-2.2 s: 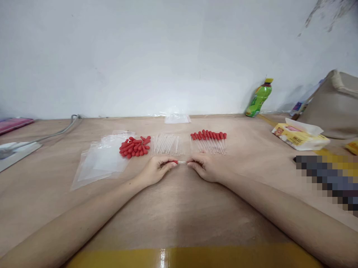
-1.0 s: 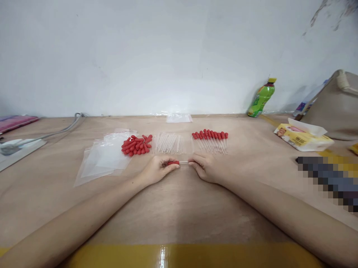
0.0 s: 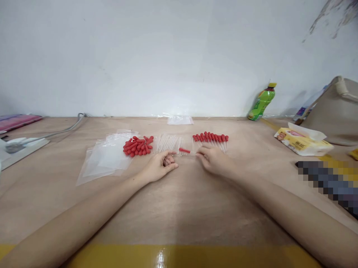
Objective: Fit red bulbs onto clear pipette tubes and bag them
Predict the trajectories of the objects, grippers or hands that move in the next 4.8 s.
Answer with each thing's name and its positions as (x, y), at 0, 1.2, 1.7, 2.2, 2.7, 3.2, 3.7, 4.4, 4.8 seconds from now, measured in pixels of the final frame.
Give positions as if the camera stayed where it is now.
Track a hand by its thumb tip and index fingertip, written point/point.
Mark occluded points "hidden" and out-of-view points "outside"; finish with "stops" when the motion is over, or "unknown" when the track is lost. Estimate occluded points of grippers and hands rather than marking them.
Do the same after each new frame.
red rubber bulb: (184, 150) (227, 138) stops
clear pipette tube: (196, 154) (230, 148) stops
red rubber bulb: hidden hidden hidden hidden (132, 137) (134, 138) (173, 164) (176, 167) (177, 162)
clear pipette tube: hidden hidden hidden (189, 147) (198, 155) (198, 152) (197, 154) (196, 155) (190, 162)
left hand: (178, 165)/(178, 154) (178, 166)/(179, 161) (178, 166)/(178, 162) (177, 163)/(177, 161) (139, 136)/(138, 133) (141, 136)/(139, 137) (173, 165)/(177, 166) (177, 167)/(181, 168) (179, 163)/(180, 163)
right hand: (198, 154)/(198, 158) (228, 141)/(231, 142) (195, 148)/(198, 148) (193, 148)/(195, 147) (202, 156)/(202, 159) (202, 156)/(198, 154) (201, 157)/(198, 157) (201, 158)/(197, 158) (194, 165)/(189, 163)

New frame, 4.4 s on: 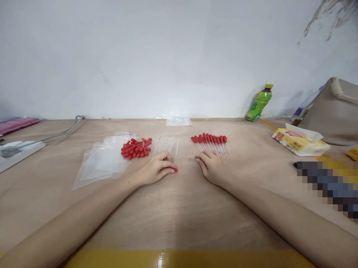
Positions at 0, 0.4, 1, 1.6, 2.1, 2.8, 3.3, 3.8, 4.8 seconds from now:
red rubber bulb: (174, 170) (175, 164) (177, 169) (176, 168) (175, 167) (176, 169) (182, 162) (190, 138) (190, 138)
clear pipette tube: (195, 157) (188, 164) (187, 168) (188, 168) (188, 167) (187, 169) (194, 169) (194, 146) (193, 147)
left hand: (175, 170)/(179, 170) (177, 165)/(178, 165) (179, 170)/(180, 171) (180, 170)/(181, 168) (180, 170)/(181, 168) (180, 173)/(183, 169) (178, 169)/(179, 159) (178, 168)/(180, 167) (179, 169)/(181, 168)
right hand: (199, 160)/(195, 160) (192, 168)/(188, 166) (190, 169)/(185, 170) (192, 169)/(187, 169) (193, 167)/(192, 169) (188, 168)/(191, 176) (195, 169)/(197, 174) (195, 144)/(197, 149) (182, 145)/(185, 144)

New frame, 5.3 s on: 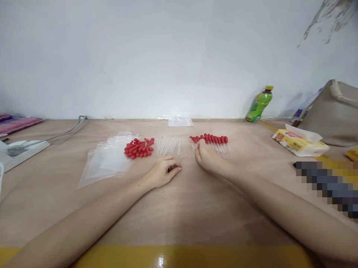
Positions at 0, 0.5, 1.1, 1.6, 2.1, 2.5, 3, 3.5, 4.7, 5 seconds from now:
red rubber bulb: hidden hidden (127, 141) (172, 156) (176, 160) (178, 166) (176, 164) (177, 166) (228, 141) (228, 141)
clear pipette tube: (195, 148) (199, 154) (198, 155) (195, 157) (189, 161) (189, 166) (189, 164) (189, 167) (231, 150) (231, 150)
right hand: (196, 148)/(196, 148) (201, 158)/(196, 155) (200, 158)/(197, 155) (199, 160)/(195, 159) (193, 164)/(190, 164) (193, 166)/(190, 168) (194, 165)/(191, 165) (191, 167)/(189, 170) (224, 144)/(225, 143) (224, 145)/(225, 143)

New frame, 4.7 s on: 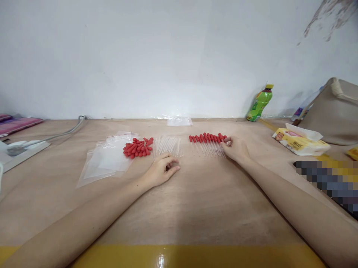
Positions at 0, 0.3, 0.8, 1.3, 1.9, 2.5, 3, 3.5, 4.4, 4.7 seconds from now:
red rubber bulb: hidden hidden hidden hidden (145, 140) (149, 135) (152, 132) (176, 160) (176, 161) (177, 167)
clear pipette tube: hidden hidden hidden (179, 147) (183, 142) (198, 154) (198, 155) (194, 158) (187, 164) (187, 168)
right hand: (223, 143)/(224, 142) (224, 144)/(225, 142) (205, 146)/(204, 146) (179, 145)/(182, 145) (183, 143)/(183, 145) (203, 157)/(197, 154) (203, 158)/(198, 158) (199, 161)/(197, 162) (192, 168)/(192, 170) (193, 169)/(193, 172)

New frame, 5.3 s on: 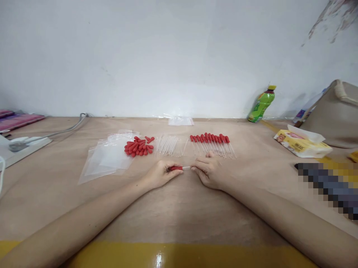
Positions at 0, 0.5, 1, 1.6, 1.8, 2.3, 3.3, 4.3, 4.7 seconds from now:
red rubber bulb: (177, 168) (176, 168) (213, 137) hidden hidden hidden hidden hidden hidden
clear pipette tube: (190, 168) (189, 168) (218, 146) hidden hidden hidden hidden hidden hidden
clear pipette tube: (186, 146) (186, 146) (186, 146) (186, 146) (186, 146) (185, 144) (193, 156) (187, 161) (186, 161)
left hand: (183, 172)/(185, 169) (182, 170)/(185, 168) (181, 168)/(181, 161) (181, 168)/(181, 164) stops
right hand: (194, 167)/(192, 170) (189, 168)/(191, 173) (211, 143)/(211, 148) (203, 141)/(207, 145) (194, 141)/(199, 145) (187, 144)/(189, 143) (198, 160)/(194, 159) (194, 164)/(192, 164) (193, 165)/(190, 165)

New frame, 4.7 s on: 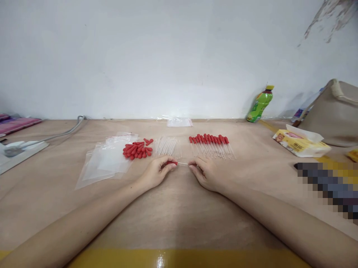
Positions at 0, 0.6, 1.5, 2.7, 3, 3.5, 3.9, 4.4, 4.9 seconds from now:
red rubber bulb: (173, 163) (176, 169) (173, 169) (210, 140) hidden hidden hidden hidden hidden
clear pipette tube: (185, 164) (187, 168) (187, 169) (213, 149) hidden hidden hidden hidden hidden
red rubber bulb: (150, 141) (150, 141) (150, 141) (150, 141) (150, 141) (150, 141) (150, 141) (150, 138) (151, 129)
clear pipette tube: hidden hidden hidden hidden hidden (182, 148) (194, 155) (196, 158) (195, 158)
left hand: (176, 165)/(177, 164) (178, 170)/(180, 171) (178, 173)/(179, 169) (176, 170)/(179, 169) (176, 170)/(179, 170) (177, 171)/(179, 170) (178, 171)/(181, 165) (152, 138)/(151, 134) (156, 132)/(154, 131)
right hand: (192, 167)/(189, 167) (193, 168)/(189, 170) (190, 169)/(188, 172) (208, 142)/(209, 148) (197, 141)/(199, 147) (183, 146)/(187, 145) (199, 158)/(202, 159) (201, 161)/(201, 162) (200, 162)/(200, 162)

